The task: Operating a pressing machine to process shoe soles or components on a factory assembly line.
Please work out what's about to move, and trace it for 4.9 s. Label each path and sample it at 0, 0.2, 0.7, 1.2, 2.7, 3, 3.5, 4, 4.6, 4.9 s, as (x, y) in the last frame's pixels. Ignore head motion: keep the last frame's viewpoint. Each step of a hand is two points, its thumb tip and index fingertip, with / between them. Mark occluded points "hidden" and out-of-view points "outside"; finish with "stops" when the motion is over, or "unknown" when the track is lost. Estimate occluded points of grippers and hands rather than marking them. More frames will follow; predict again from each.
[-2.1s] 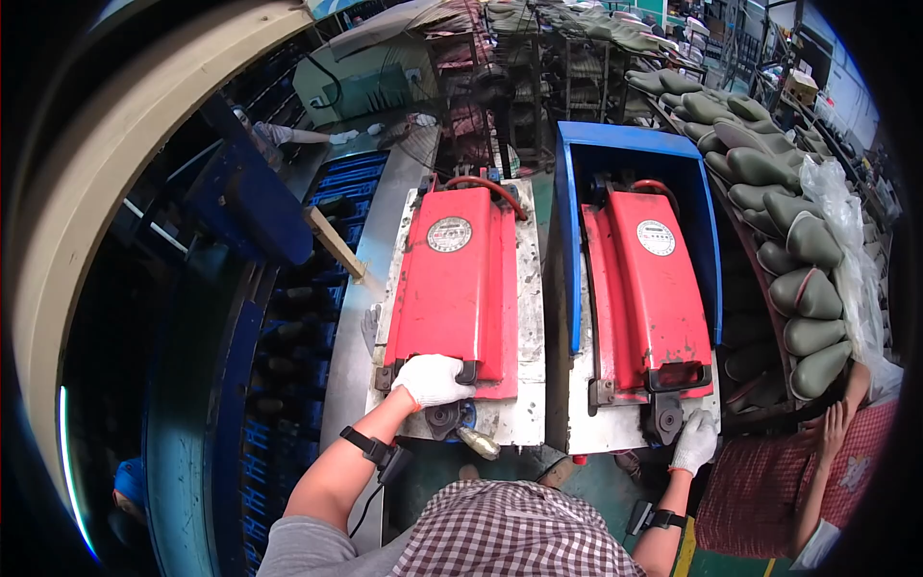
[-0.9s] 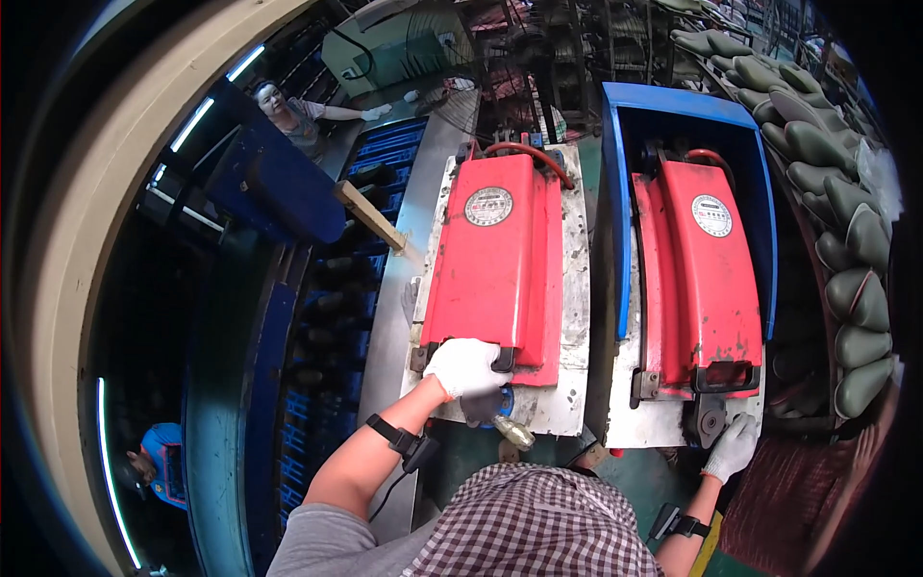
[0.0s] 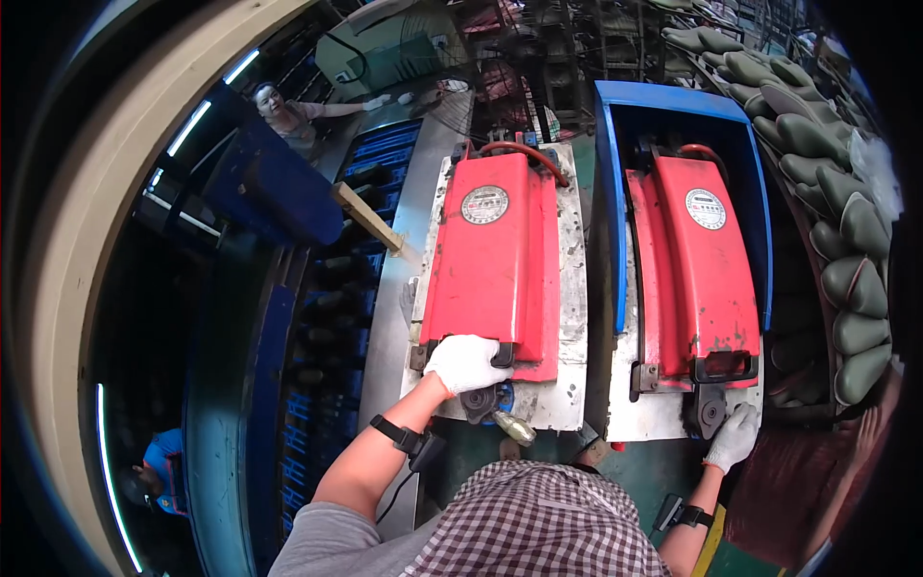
red press lid with round label: (698, 267) (698, 267) (698, 267) (703, 261) (770, 176) stops
press locking lever with taped handle: hidden hidden hidden (681, 450) (703, 441) stops
black shoe on a last: hidden hidden hidden hidden (438, 415) (367, 409) (362, 405) (362, 405) hidden hidden
black shoe on a last: hidden hidden hidden hidden hidden hidden (325, 467) (342, 466) (434, 432) (607, 328)
left hand: (515, 376)/(488, 363) (519, 373)/(488, 361) (514, 360)/(493, 357) (675, 419)/(705, 386) (421, 421)/(428, 409) (357, 401)/(367, 404) (329, 448)/(334, 457) (324, 468)/(336, 461) (429, 495)/(442, 434) (547, 398)/(538, 347)
right hand: (746, 405)/(742, 409) (746, 405)/(742, 409) (742, 409)/(739, 414) (668, 470)/(695, 441) (611, 392)/(605, 362) (618, 390)/(612, 367) (629, 389)/(625, 367) (619, 387)/(616, 365) (537, 459)/(527, 404) (622, 405)/(638, 343)

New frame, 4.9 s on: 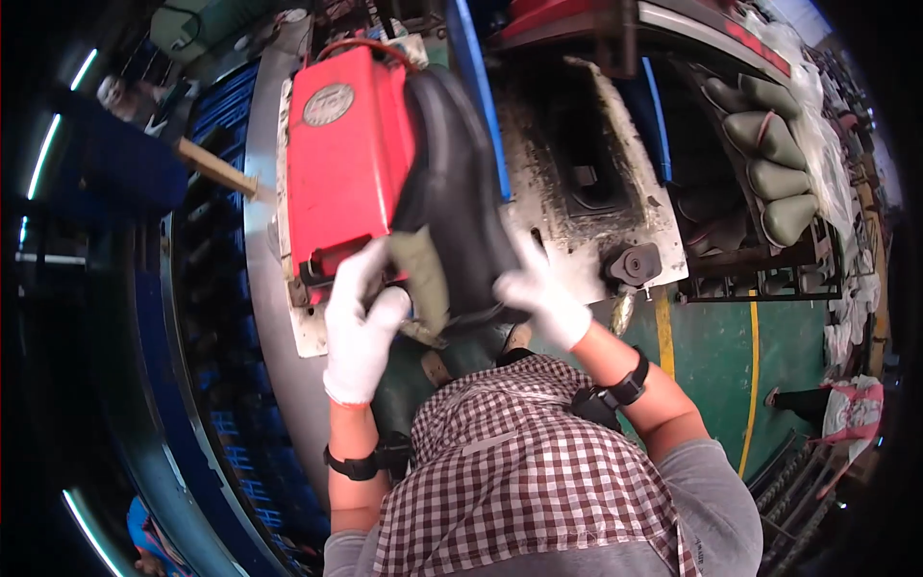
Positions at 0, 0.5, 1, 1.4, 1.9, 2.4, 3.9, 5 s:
red press lid with round label: (346, 162) (346, 162) (346, 162) (346, 162) (346, 162) (346, 162) (301, 172) (302, 172)
red press lid with round label: (635, 22) (635, 22) outside (647, 96) (560, 126) (562, 120) stops
press locking lever with taped handle: hidden (405, 350) (405, 350) (405, 350) hidden hidden (351, 362) (349, 363)
press locking lever with taped handle: (623, 310) (623, 310) (623, 310) (623, 310) (597, 339) (654, 305) (652, 296) (652, 296)
black shoe on a last: (450, 202) (563, 125) (563, 118) hidden hidden hidden hidden hidden
left hand: (399, 304)/(373, 247) outside outside (667, 99)/(675, 40) (581, 250)/(592, 236) (567, 258)/(588, 232) (379, 279)/(356, 269) (375, 279)/(355, 267)
right hand: (495, 289)/(498, 212) (556, 163)/(575, 126) (553, 163)/(574, 128) (625, 165)/(628, 160) (615, 323)/(586, 317) (676, 299)/(667, 284) (365, 338)/(378, 324) (362, 336)/(377, 330)

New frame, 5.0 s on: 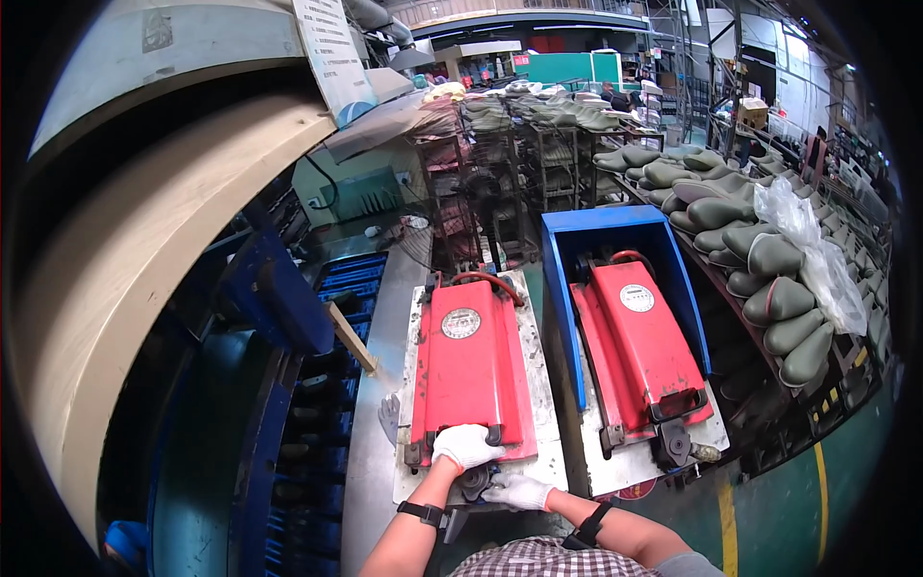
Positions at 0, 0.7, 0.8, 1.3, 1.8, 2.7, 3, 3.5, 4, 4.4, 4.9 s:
red press lid with round label: (466, 368) (468, 368) (469, 368) (469, 368) (468, 369) (465, 370) (463, 371) (445, 332) (429, 310) (429, 310) hidden
press locking lever with taped handle: (500, 489) (501, 488) (501, 488) (500, 488) (499, 488) (474, 518) (456, 509) stops
black shoe on a last: hidden hidden hidden hidden hidden hidden hidden (465, 408) (446, 408) (373, 503) (314, 516)
right hand: (481, 495)/(489, 495) (479, 495)/(491, 496) (480, 495)/(491, 496) (479, 495)/(490, 496) (479, 493)/(489, 496) (451, 525)/(469, 538) (472, 513)/(482, 520) (462, 410)/(480, 373) (460, 420)/(464, 399) (449, 474)/(441, 451) (475, 466)/(471, 457)

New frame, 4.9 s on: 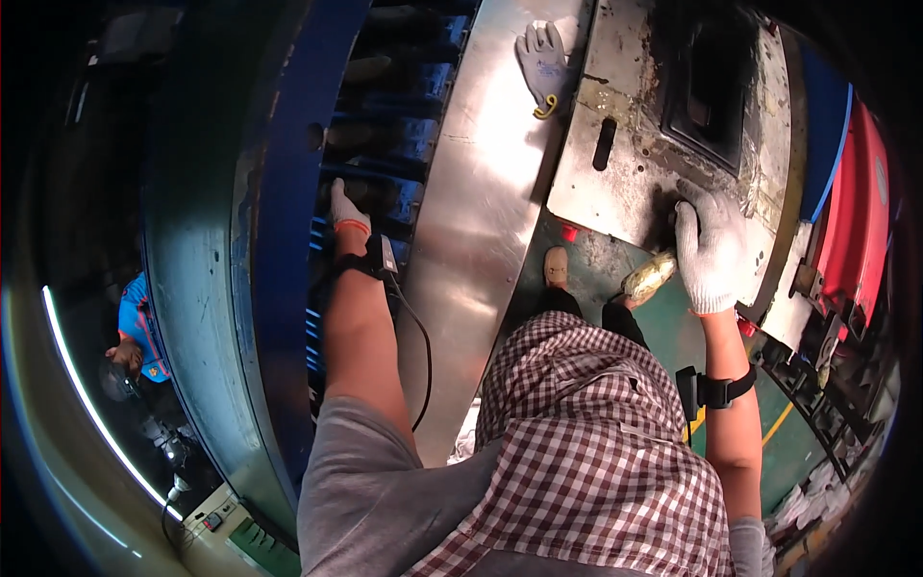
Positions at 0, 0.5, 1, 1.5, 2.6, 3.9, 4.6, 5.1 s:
red press lid with round label: hidden hidden hidden hidden hidden (797, 89) (849, 138) (849, 138)
press locking lever with taped handle: (649, 277) (649, 277) (649, 277) (649, 277) (649, 277) (712, 284) hidden hidden
press locking lever with taped handle: (824, 373) (824, 373) (824, 373) (824, 373) (824, 373) (824, 373) (801, 371) hidden
black shoe on a last: hidden (344, 253) (335, 279) (559, 140) (825, 122) hidden hidden hidden
left hand: (328, 180)/(344, 179) (313, 258)/(326, 259) (317, 293)/(331, 268) (501, 206)/(509, 152) unknown
right hand: (687, 207)/(688, 188) (697, 211)/(696, 200) (692, 209)/(690, 198) (586, 258)/(602, 161) (728, 241)/(729, 239) (735, 294)/(714, 286) (802, 358)/(789, 363) (821, 291)/(832, 282)

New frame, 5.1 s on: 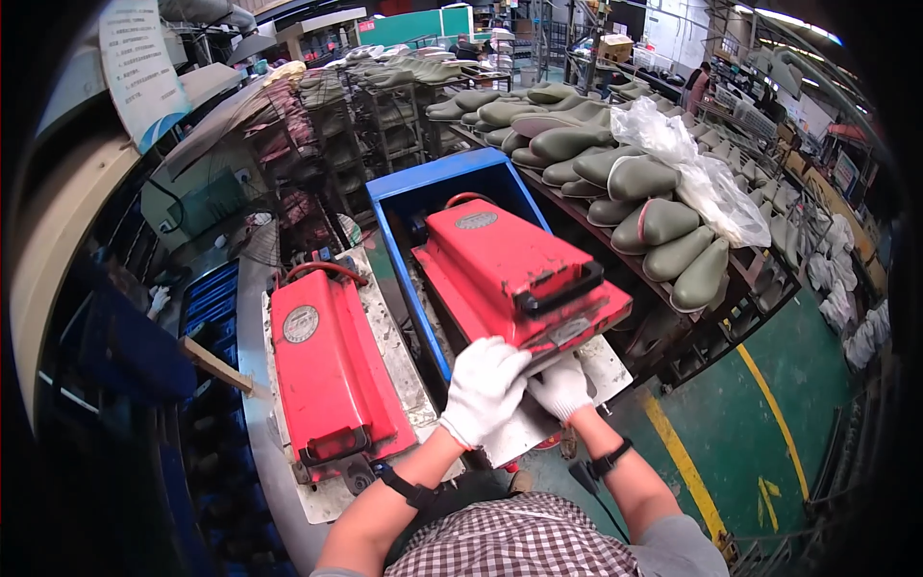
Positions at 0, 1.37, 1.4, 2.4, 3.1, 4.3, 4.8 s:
red press lid with round label: (327, 372) (327, 372) (327, 372) (327, 372) (370, 355) stops
red press lid with round label: (515, 274) (537, 189) stops
black shoe on a last: hidden (323, 550) (315, 551) (282, 563) (282, 563) hidden hidden
left hand: (524, 380)/(530, 355) (321, 558)/(319, 553) (316, 559)/(316, 556) (311, 534)/(290, 538) (448, 412)/(429, 411) outside/(314, 566) unknown
right hand: (526, 380)/(534, 358) (438, 458)/(419, 447) (441, 458)/(421, 447) (440, 449)/(436, 443) (450, 462)/(454, 447) (445, 465)/(447, 449) (452, 463)/(455, 446)

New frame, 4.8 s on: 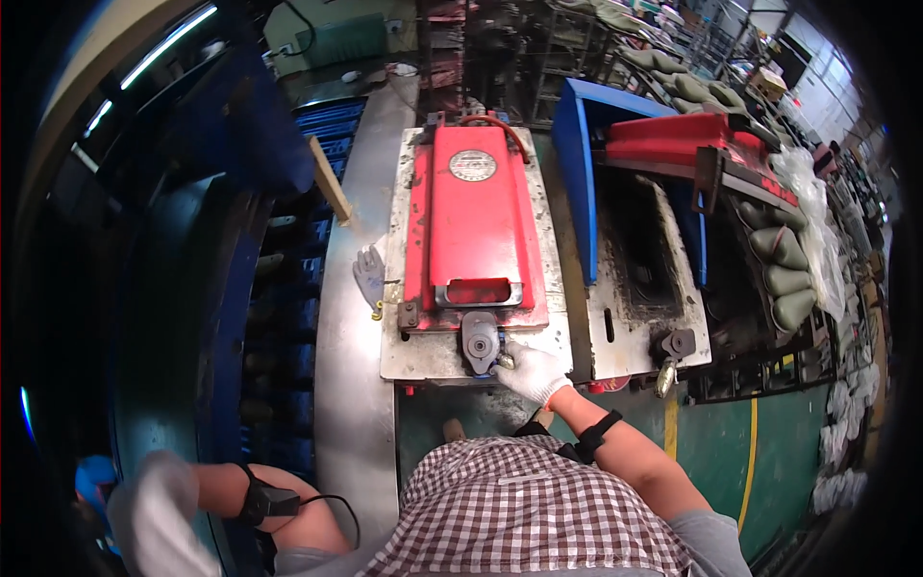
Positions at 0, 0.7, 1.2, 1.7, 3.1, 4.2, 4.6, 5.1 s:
red press lid with round label: (475, 221) (470, 226) (476, 223) (462, 236) (439, 297) stops
press locking lever with taped handle: (506, 359) (510, 358) (512, 358) (527, 353) (550, 357) (530, 357) hidden hidden
black shoe on a last: hidden hidden hidden hidden (277, 476) (300, 466) (358, 404) (607, 272)
left hand: (172, 565)/outside (491, 315)/(489, 299) (525, 309)/(502, 304) (507, 321)/(503, 303) (274, 474)/(297, 477) (297, 489)/(313, 480) (352, 474)/(369, 444) (548, 318)/(548, 277)
right hand: (496, 369)/(503, 353) (498, 367)/(508, 353) (498, 366)/(510, 350) (512, 361)/(520, 347) (535, 365)/(544, 354) (515, 366)/(521, 353) (476, 404)/(465, 347) (614, 305)/(623, 266)

